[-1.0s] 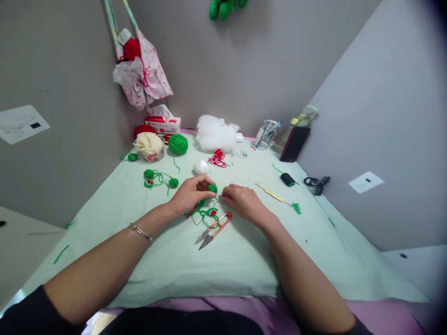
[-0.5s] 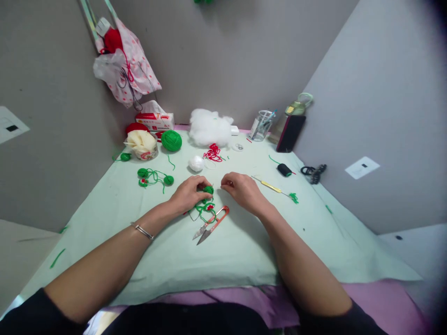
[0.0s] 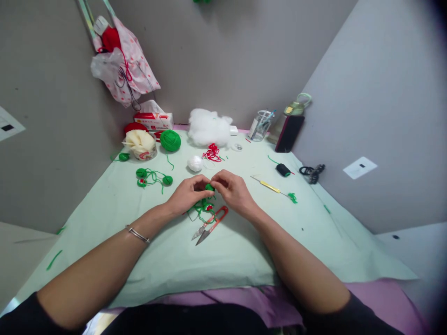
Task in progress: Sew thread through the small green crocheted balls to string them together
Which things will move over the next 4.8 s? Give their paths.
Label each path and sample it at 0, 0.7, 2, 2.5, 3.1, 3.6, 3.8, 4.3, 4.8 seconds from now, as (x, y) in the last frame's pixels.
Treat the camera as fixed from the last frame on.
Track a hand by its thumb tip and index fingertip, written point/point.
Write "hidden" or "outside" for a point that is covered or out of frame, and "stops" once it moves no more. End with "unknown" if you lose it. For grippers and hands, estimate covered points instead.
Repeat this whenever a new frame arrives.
string of green crocheted balls: (207, 193) (204, 193) (201, 189) (197, 180) (199, 180) (203, 183) (204, 184) (202, 181) (204, 177)
orange thread snips: (212, 224) (212, 224) (212, 224) (209, 227) (222, 195) (218, 179) (219, 180) (220, 184) (220, 211)
left hand: (215, 193)/(213, 188) (214, 185)/(212, 185) (210, 178)/(213, 177) (203, 178)/(207, 166) (205, 181)/(207, 166) (209, 187)/(213, 168) (210, 189)/(215, 169) (207, 178)/(208, 165) (209, 177)/(209, 166)
right hand: (212, 185)/(211, 188) (227, 170)/(223, 170) (235, 167)/(235, 172) (216, 227)/(210, 223) (222, 188)/(218, 195) (214, 181)/(213, 183) (214, 183)/(212, 183) (219, 187)/(213, 188) (203, 194)/(201, 184)

